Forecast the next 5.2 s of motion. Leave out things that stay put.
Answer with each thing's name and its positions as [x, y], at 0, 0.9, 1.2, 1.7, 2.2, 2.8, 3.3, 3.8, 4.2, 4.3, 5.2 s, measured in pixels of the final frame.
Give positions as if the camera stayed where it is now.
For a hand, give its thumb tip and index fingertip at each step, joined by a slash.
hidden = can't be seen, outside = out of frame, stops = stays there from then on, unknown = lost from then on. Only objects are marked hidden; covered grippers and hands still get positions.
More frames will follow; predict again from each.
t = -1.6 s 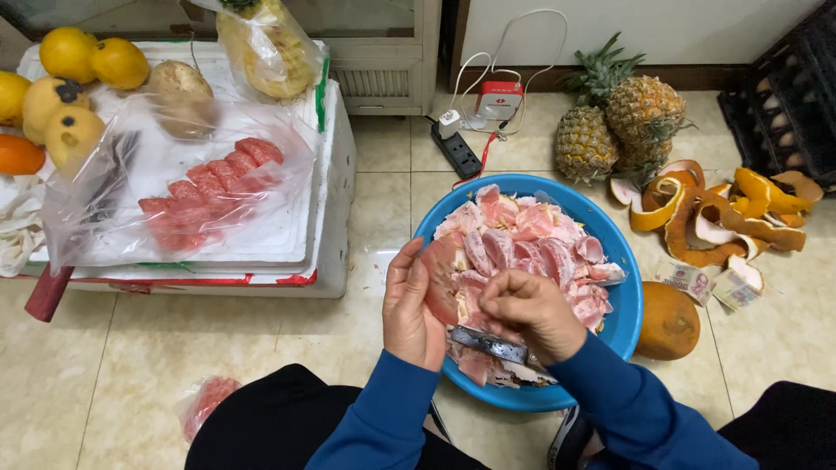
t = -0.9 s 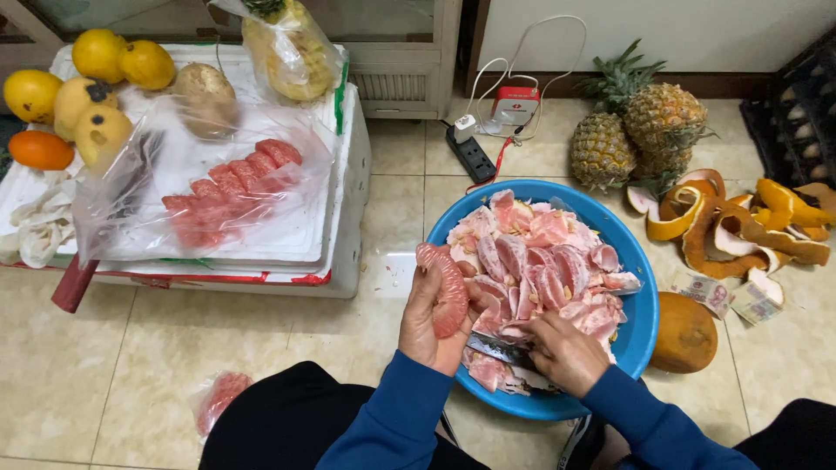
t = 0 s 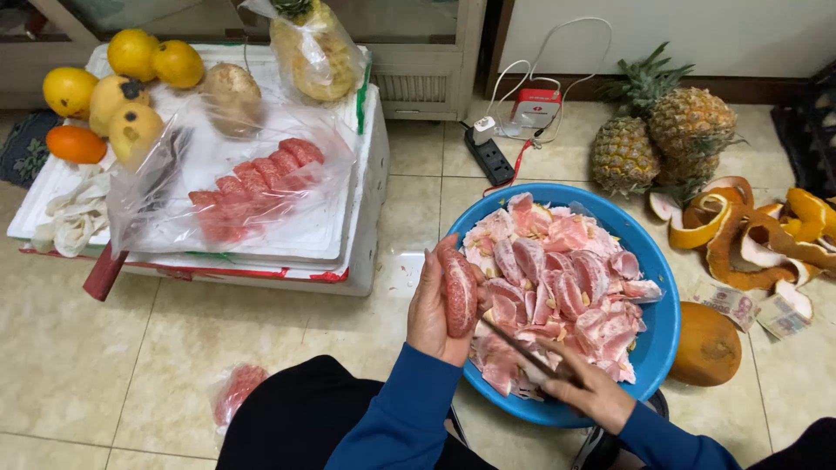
peeled pink pomelo segment: [458, 291] [446, 266] [456, 268] [464, 264] [483, 283] [473, 259] [488, 260] [518, 291] [510, 296] [505, 298] [512, 305]
knife with brown wooden handle: [541, 366] [530, 355] [520, 343] [507, 320] [613, 241] [546, 348] [532, 314] [570, 292] [560, 312] [557, 320] [535, 313]
left hand: [424, 256]/[456, 235] [412, 240]/[433, 237] [420, 246]/[439, 241] [437, 248]/[456, 236] [458, 245]/[472, 227] [436, 246]/[454, 220] [478, 261]/[481, 232] [503, 261]/[505, 234] [489, 260]/[498, 232] [484, 256]/[494, 229] [490, 269]/[493, 238]
right hand: [547, 386]/[538, 338] [518, 384]/[523, 317] [505, 374]/[508, 304] [509, 350]/[493, 293] [621, 255]/[603, 206] [540, 378]/[535, 304] [531, 349]/[519, 284] [586, 307]/[549, 262] [572, 340]/[544, 261] [562, 351]/[542, 263] [535, 341]/[520, 267]

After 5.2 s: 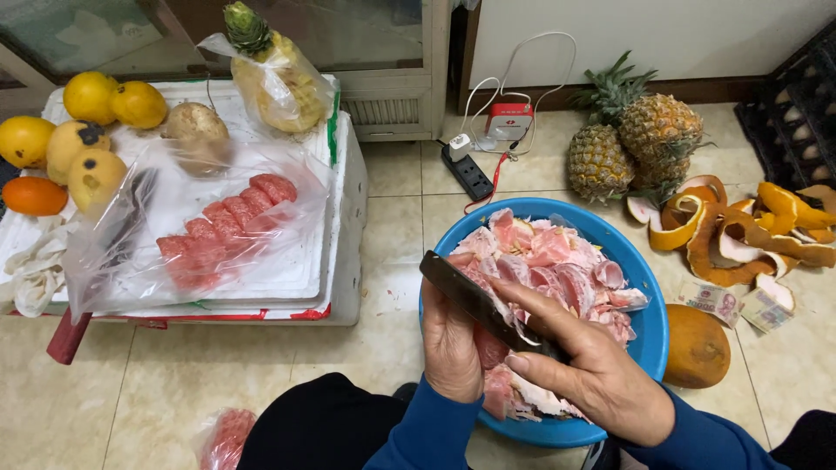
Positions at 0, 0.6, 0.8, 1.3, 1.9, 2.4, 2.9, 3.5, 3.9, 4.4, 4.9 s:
peeled pink pomelo segment: [489, 329] [498, 325] [502, 327] [464, 301] [286, 247] [351, 241] [285, 195] [249, 178] [249, 178] [255, 176] [253, 184]
knife with brown wooden handle: [512, 336] [551, 322] [569, 319] [545, 362] [531, 365] [475, 367] stops
left hand: [464, 294]/[466, 261] [482, 296]/[483, 267] [489, 298]/[497, 271] [437, 267]/[443, 249] [269, 243]/[248, 218] [334, 238]/[313, 213] [216, 224]/[224, 201] [263, 238]/[258, 238] [262, 233]/[258, 232] [265, 231]/[255, 226] [268, 229]/[256, 226]
right hand: [513, 366]/[494, 290] [579, 329]/[512, 304] [602, 325]/[533, 292] [542, 382]/[541, 327] [553, 369]/[550, 354] [367, 254]/[364, 206] [273, 182]/[271, 166] [215, 174]/[255, 166] [236, 168]/[248, 160] [247, 159]/[256, 154] [245, 170]/[255, 164]

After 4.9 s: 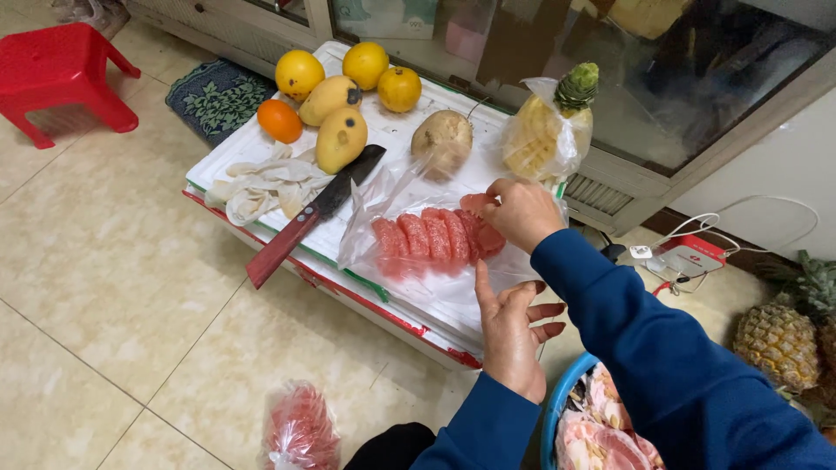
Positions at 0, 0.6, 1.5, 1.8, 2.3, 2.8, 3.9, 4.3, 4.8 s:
pink pomelo segment with membrane: hidden hidden hidden hidden [629, 410] [649, 431] [675, 452] outside outside
left hand: [526, 293]/[482, 267] [568, 295]/[548, 253] outside/[661, 457] [652, 430]/[634, 388] [619, 401]/[626, 402] [640, 428]/[640, 401] [677, 434]/[665, 414] [705, 457]/[695, 442] [707, 466]/[703, 451]
right hand: [491, 207]/[496, 203] [611, 239]/[614, 236] outside outside outside outside outside outside outside

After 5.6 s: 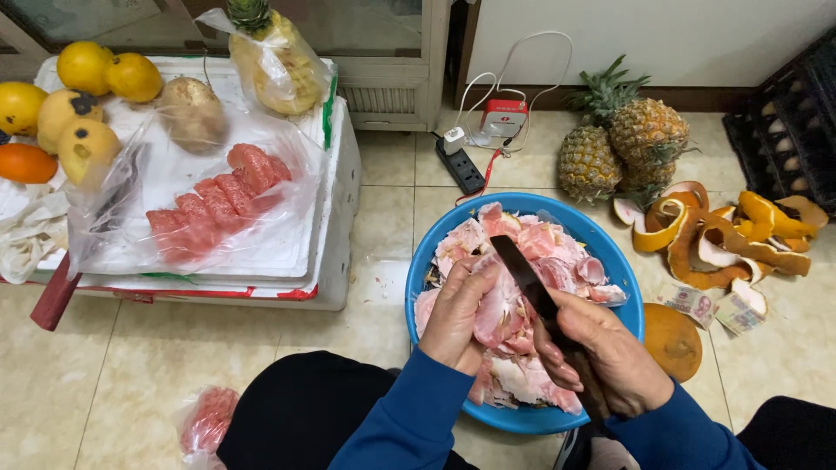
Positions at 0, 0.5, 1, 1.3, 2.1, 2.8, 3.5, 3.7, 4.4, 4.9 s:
knife with brown wooden handle: [550, 316] [545, 360] [520, 310] [558, 286] [597, 266] [527, 363] [534, 383] stops
pink pomelo segment with membrane: [495, 302] [478, 286] [488, 296] [492, 298] [524, 288] [442, 270] [470, 273] [472, 276] [480, 283] [484, 286]
left hand: [488, 272]/[490, 263] [462, 258]/[473, 248] [477, 267]/[492, 247] [488, 271]/[499, 248] [544, 317]/[528, 274] [445, 262]/[444, 233] [446, 261]/[461, 238] [452, 262]/[467, 243] [465, 261]/[475, 241] [469, 260]/[481, 250]
right hand: [566, 309]/[521, 293] [536, 375]/[532, 311] [531, 330]/[513, 288] [573, 282]/[546, 260] [608, 269]/[576, 243] [516, 355]/[510, 354] [526, 316]/[531, 312] [488, 293]/[494, 279] [508, 288]/[500, 280] [516, 284]/[502, 276]

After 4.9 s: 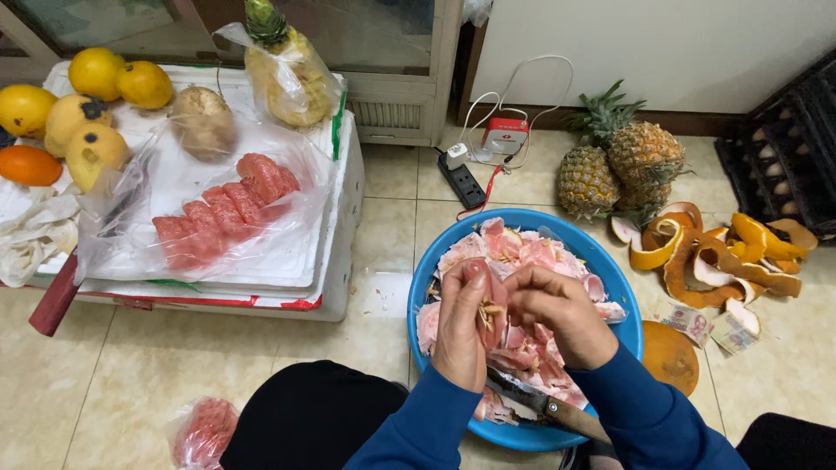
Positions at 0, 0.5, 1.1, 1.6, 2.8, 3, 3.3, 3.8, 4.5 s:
pink pomelo segment with membrane: [487, 303] [482, 304] [470, 300] [452, 293] [448, 302] [450, 303] [454, 304] [464, 305] [478, 313]
left hand: [474, 277]/[485, 267] [480, 280]/[479, 253] [457, 280]/[467, 260] [428, 274]/[437, 251] [414, 276]/[428, 256] [418, 274]/[434, 257] [420, 267]/[434, 254] [440, 269]/[456, 258] [458, 274]/[485, 263]
right hand: [518, 302]/[504, 294] [510, 301]/[508, 299] [504, 303]/[501, 300] [477, 341]/[480, 335] [470, 351]/[481, 348] [481, 343]/[489, 340] [494, 320]/[493, 309] [488, 312]/[500, 312] [528, 310]/[536, 306]

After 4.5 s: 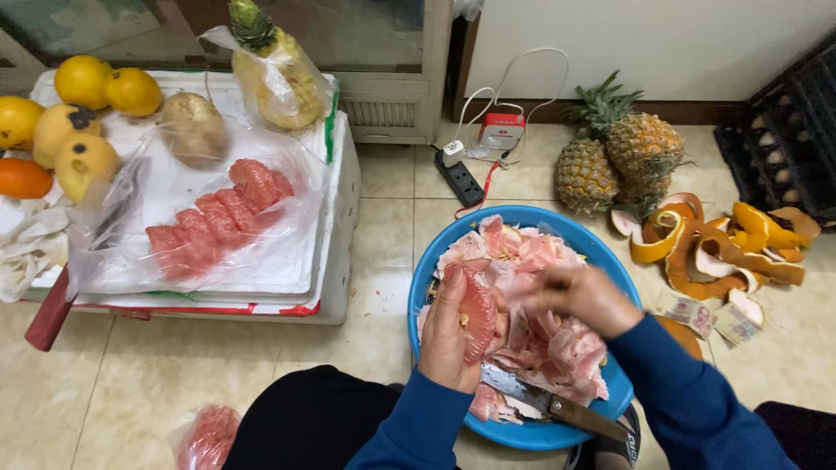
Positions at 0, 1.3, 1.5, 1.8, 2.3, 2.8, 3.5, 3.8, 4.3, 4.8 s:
pink pomelo segment with membrane: [477, 313] [505, 279] [505, 278] [501, 277] [508, 286] [512, 291] [503, 295] [504, 298] [505, 314] [502, 320]
left hand: [455, 274]/[483, 262] [499, 300]/[484, 256] [506, 307]/[487, 257] [501, 301]/[486, 259] [497, 301]/[494, 258] [495, 302]/[498, 261] [518, 305]/[503, 264] [512, 305]/[505, 268] [506, 300]/[512, 274] [492, 301]/[504, 280]
right hand: [529, 307]/[537, 302] [546, 274]/[539, 242] [523, 283]/[528, 242] [535, 285]/[532, 248] [535, 276]/[527, 252] [539, 283]/[534, 256] [525, 289]/[525, 273] [528, 289]/[525, 284] [523, 295]/[516, 292] [525, 295]/[521, 293]

